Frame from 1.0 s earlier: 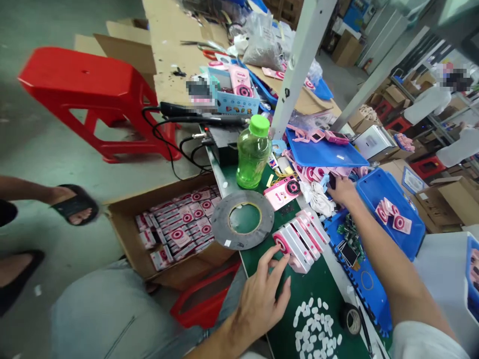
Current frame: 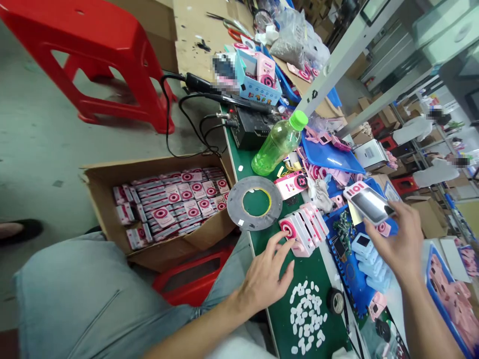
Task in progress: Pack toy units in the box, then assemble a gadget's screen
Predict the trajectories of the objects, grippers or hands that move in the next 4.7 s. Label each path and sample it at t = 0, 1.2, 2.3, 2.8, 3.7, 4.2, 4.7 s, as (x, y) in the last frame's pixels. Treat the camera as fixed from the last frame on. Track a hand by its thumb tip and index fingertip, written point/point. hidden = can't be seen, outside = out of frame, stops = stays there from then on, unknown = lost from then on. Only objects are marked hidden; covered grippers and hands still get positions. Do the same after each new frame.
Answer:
pink toy camera: (369, 202) (289, 245) (284, 241) (284, 240) (284, 242) (285, 244) hidden
pink toy camera: hidden hidden hidden hidden hidden (353, 217) (279, 274)
left hand: (288, 260)/(296, 240) (278, 253)/(279, 221) (275, 252)/(277, 222) (276, 251)/(278, 223) (277, 253)/(278, 222) (276, 255)/(277, 225) (285, 294)/(274, 262)
right hand: (364, 218)/(382, 198) (340, 193)/(339, 190) (337, 185)/(341, 185) (334, 180)/(343, 178) (335, 183)/(345, 188) (351, 227)/(372, 209) (277, 287)/(277, 252)

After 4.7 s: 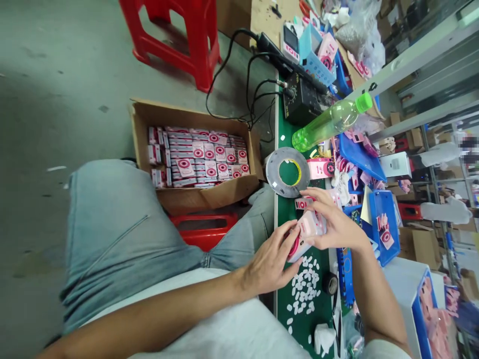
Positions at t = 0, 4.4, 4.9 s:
pink toy camera: (302, 237) (299, 220) (299, 220)
pink toy camera: hidden (363, 164) (388, 187)
right hand: (301, 245)/(304, 219) (352, 170)/(357, 160) (367, 192)/(384, 177)

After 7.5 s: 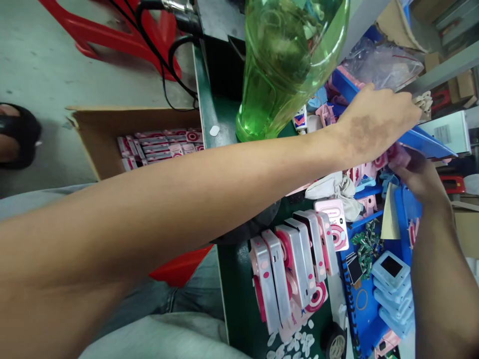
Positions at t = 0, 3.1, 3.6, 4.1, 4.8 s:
shallow blue plastic tray: (397, 125) (389, 138) (394, 150) stops
left hand: (389, 114)/(395, 124) (365, 151)/(367, 155) (295, 348)/(305, 331) (279, 299)/(280, 279) (284, 305)/(276, 283)
right hand: (389, 162)/(392, 148) (405, 193)/(406, 185) (346, 249)/(346, 228) (336, 252)/(338, 237) (341, 276)/(334, 251)

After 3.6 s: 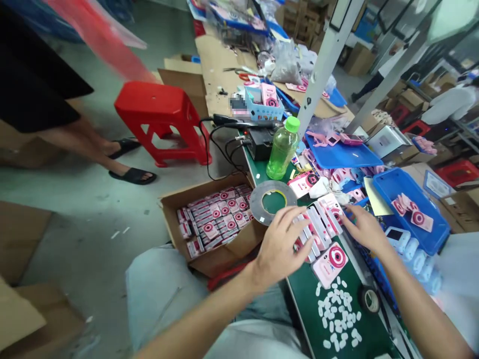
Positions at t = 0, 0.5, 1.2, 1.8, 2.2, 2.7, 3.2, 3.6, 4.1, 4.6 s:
pink toy camera: (330, 264) (330, 264) (330, 264) (331, 264) (336, 258) (342, 269) (285, 270) (297, 249) (297, 240) (300, 245)
left hand: (311, 233)/(311, 222) (309, 256)/(302, 226) (313, 257)/(300, 226) (330, 301)/(333, 283) (333, 284)/(336, 270) (344, 289)/(348, 274) (275, 257)/(268, 241) (305, 276)/(309, 276) (302, 268)/(311, 261) (307, 259)/(307, 230)
right hand: (339, 215)/(338, 207) (336, 221)/(336, 214) (337, 226)/(333, 219) (336, 222)/(329, 217) (336, 222)/(331, 223) (338, 220)/(333, 226) (336, 218)/(330, 222) (337, 218)/(330, 222) (326, 219)/(331, 202) (313, 223)/(326, 200)

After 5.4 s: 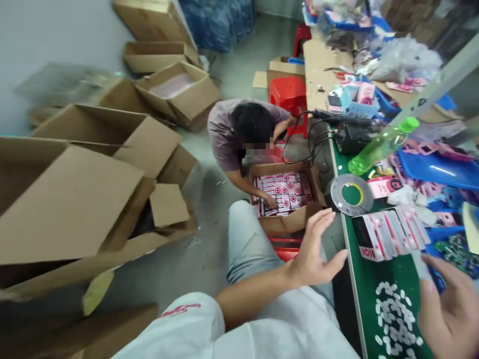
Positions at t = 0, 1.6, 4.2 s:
left hand: (342, 256)/(332, 221) (252, 220)/(245, 208) (285, 197)/(281, 196)
right hand: (415, 275)/(418, 253) (297, 285)/(294, 278) (289, 196)/(292, 193)

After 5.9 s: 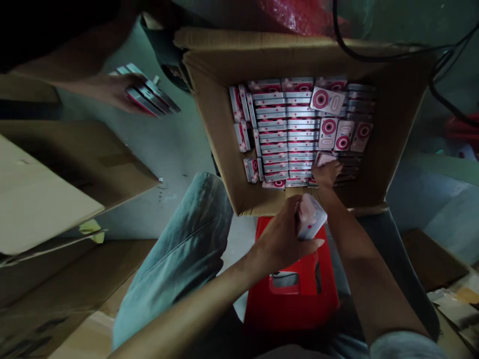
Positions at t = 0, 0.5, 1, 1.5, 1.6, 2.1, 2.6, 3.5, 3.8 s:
small stack of pink toy cameras: (310, 216) (303, 213) (294, 257) outside outside outside outside outside outside
small stack of pink toy cameras: (326, 161) (325, 160) (336, 245) outside outside outside outside outside outside
left hand: (319, 241)/(307, 203) (314, 238)/(300, 196) (314, 303)/(302, 230) outside outside outside outside outside outside
right hand: (315, 167)/(328, 160) (313, 166)/(326, 160) (317, 250)/(326, 233) outside outside outside outside outside outside

